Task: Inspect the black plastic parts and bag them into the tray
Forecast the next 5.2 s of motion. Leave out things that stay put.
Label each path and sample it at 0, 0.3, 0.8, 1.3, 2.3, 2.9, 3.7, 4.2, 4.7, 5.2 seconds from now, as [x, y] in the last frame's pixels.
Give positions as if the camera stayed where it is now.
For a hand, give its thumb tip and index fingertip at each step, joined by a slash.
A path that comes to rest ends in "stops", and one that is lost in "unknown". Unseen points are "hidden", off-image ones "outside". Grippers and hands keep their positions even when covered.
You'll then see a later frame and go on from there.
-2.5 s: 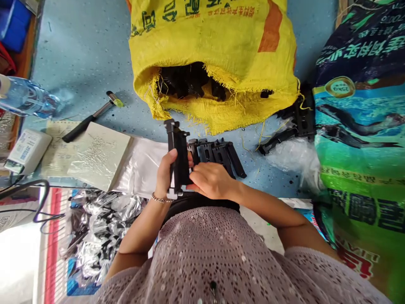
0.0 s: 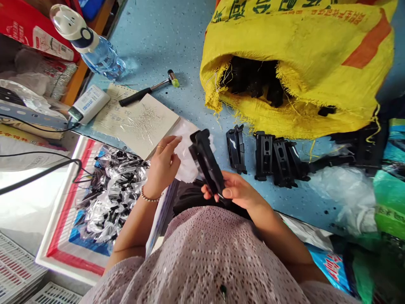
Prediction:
black plastic part: [208, 164] [202, 172] [141, 198] hidden hidden hidden hidden hidden hidden hidden
black plastic part: [237, 149] [237, 149] [237, 149] [237, 149] [205, 140] [208, 150] [202, 155] [145, 192] hidden hidden
black plastic part: [264, 156] [264, 156] [264, 156] [264, 156] [264, 156] [264, 156] [264, 156] [264, 156] [264, 156] [244, 157]
small clear plastic bag: [186, 152] [186, 157] [135, 208] hidden hidden hidden hidden hidden hidden hidden
small clear plastic bag: hidden hidden [186, 151] [186, 151] [186, 154] [185, 153] [195, 150] [139, 200] hidden hidden
left hand: [166, 156]/[176, 138] [178, 177]/[195, 158] [137, 200]/[145, 197] [137, 169]/[135, 172] [179, 153]/[174, 151] [163, 151]/[173, 139] [193, 189]/[210, 174] [143, 197]/[147, 187] [163, 184]/[163, 184] [182, 154]/[181, 158]
right hand: [211, 189]/[200, 181] [204, 173]/[195, 185] [192, 189]/[185, 180] [227, 165]/[218, 158] [198, 151]/[193, 155] [200, 165]/[200, 165] [198, 168]/[200, 159] [179, 191]/[177, 188] [278, 161]/[265, 151] [253, 152]/[243, 150]

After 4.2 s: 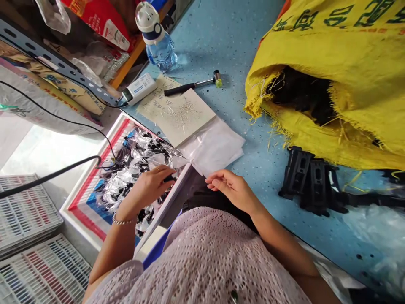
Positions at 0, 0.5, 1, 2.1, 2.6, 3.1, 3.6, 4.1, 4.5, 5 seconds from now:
black plastic part: [296, 173] [296, 173] [270, 169] [227, 145] [224, 162] [217, 152] hidden hidden hidden hidden
black plastic part: [316, 186] [316, 186] [316, 186] [316, 186] [316, 186] [316, 186] [316, 186] [316, 186] [287, 173] [258, 154]
small clear plastic bag: [216, 147] [216, 147] [222, 150] [222, 157] [222, 152] [218, 148] hidden hidden hidden hidden
left hand: [167, 181]/[171, 173] [184, 175]/[183, 175] [211, 151]/[208, 155] [214, 153]/[203, 152] [199, 150]/[213, 132] [212, 181]/[219, 157] [172, 179]/[167, 178] [170, 182]/[170, 182] [219, 154]/[216, 155] [208, 148]/[214, 148]
right hand: [205, 184]/[202, 181] [319, 183]/[305, 169] [288, 166]/[277, 163] [233, 157]/[225, 159] [221, 176]/[226, 154] [218, 195]/[213, 160] [229, 172]/[223, 168] [311, 173]/[294, 160] [293, 178]/[292, 170] [260, 174]/[239, 165]

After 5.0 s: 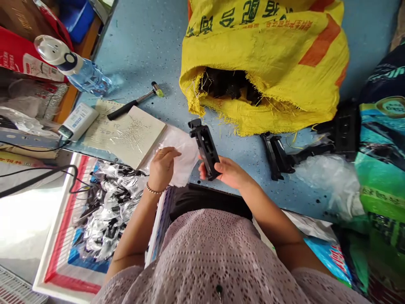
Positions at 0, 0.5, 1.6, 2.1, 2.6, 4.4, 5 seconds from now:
black plastic part: [205, 149] [186, 151] hidden hidden hidden hidden hidden
black plastic part: [276, 155] [276, 155] [276, 155] [265, 156] hidden hidden hidden
left hand: [166, 157]/[172, 155] [182, 180]/[196, 166] unknown
right hand: [209, 168]/[195, 164] [187, 173]/[190, 148] [218, 174]/[212, 169] [266, 164]/[268, 157] unknown

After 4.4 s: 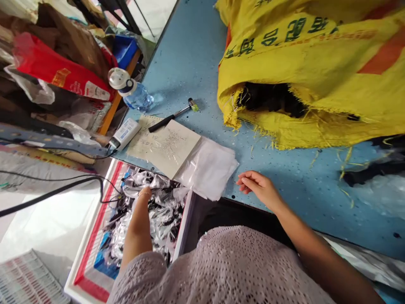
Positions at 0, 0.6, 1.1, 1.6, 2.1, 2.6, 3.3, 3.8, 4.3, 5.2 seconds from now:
black plastic part: hidden hidden [335, 148] [345, 156] [334, 189] [375, 196] stops
black plastic part: hidden hidden [274, 108] [274, 108] [260, 115] [311, 133] [284, 158] [285, 172] [331, 193] [331, 193]
black plastic part: hidden hidden hidden hidden hidden hidden hidden hidden [329, 125] [275, 167]
left hand: [151, 186]/[147, 184] [186, 200]/[182, 207] [282, 146]/[272, 147] [283, 148]/[270, 153] [296, 174]/[288, 165] [246, 145]/[242, 155] [272, 151]/[260, 148] [280, 173]/[270, 159] [282, 151]/[255, 123] [259, 158]/[247, 147]
right hand: [234, 179]/[232, 179] [264, 106]/[272, 97] [283, 181]/[271, 184] [274, 181]/[269, 183] [240, 113]/[251, 119] [289, 137]/[283, 147] [277, 133]/[273, 152] [264, 112]/[255, 112] [285, 133]/[280, 121] [291, 114]/[297, 114]

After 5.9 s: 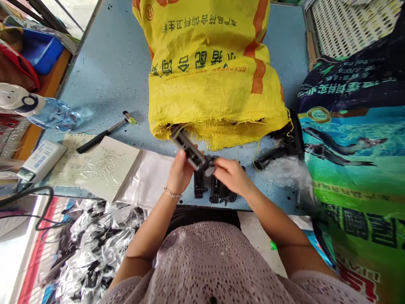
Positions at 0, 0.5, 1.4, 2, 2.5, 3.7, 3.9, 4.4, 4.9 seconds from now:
black plastic part: [192, 151] [188, 169] [175, 166] [204, 159] stops
black plastic part: hidden hidden hidden [177, 145] [182, 178] [190, 174] [194, 173] [165, 165] [164, 194]
small clear plastic bag: [151, 177] [151, 177] [151, 177] [151, 177] [151, 177] [151, 177] [157, 178] [148, 187] [144, 187]
left hand: [176, 151]/[184, 145] [183, 162]/[188, 165] [175, 163]/[164, 149] [160, 157]/[170, 153] [182, 175]/[179, 161] [177, 184]/[176, 170] [157, 187]/[154, 188] [145, 187]/[143, 188] [133, 191]/[138, 173]
right hand: [207, 167]/[212, 175] [185, 142]/[189, 146] [173, 161]/[178, 161] [176, 156]/[180, 158] [181, 157]/[187, 160] [189, 203]/[186, 184] [191, 196]/[187, 183] [163, 178]/[156, 179] [171, 192]/[166, 206]

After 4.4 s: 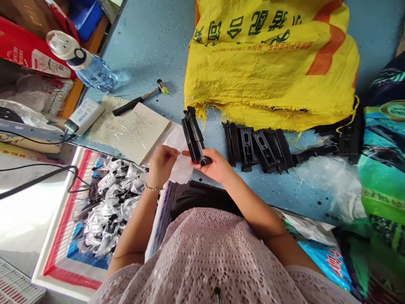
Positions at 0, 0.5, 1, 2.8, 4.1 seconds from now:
black plastic part: [232, 144] [232, 144] [232, 144] [232, 144] [202, 126]
black plastic part: [195, 138] [188, 167] [186, 152] hidden hidden
left hand: [171, 157]/[169, 157] [160, 157]/[168, 141] [186, 185]/[198, 171] unknown
right hand: [192, 151]/[183, 151] [196, 167]/[188, 179] [187, 176]/[193, 153] [195, 175]/[190, 174] [206, 144]/[200, 139]

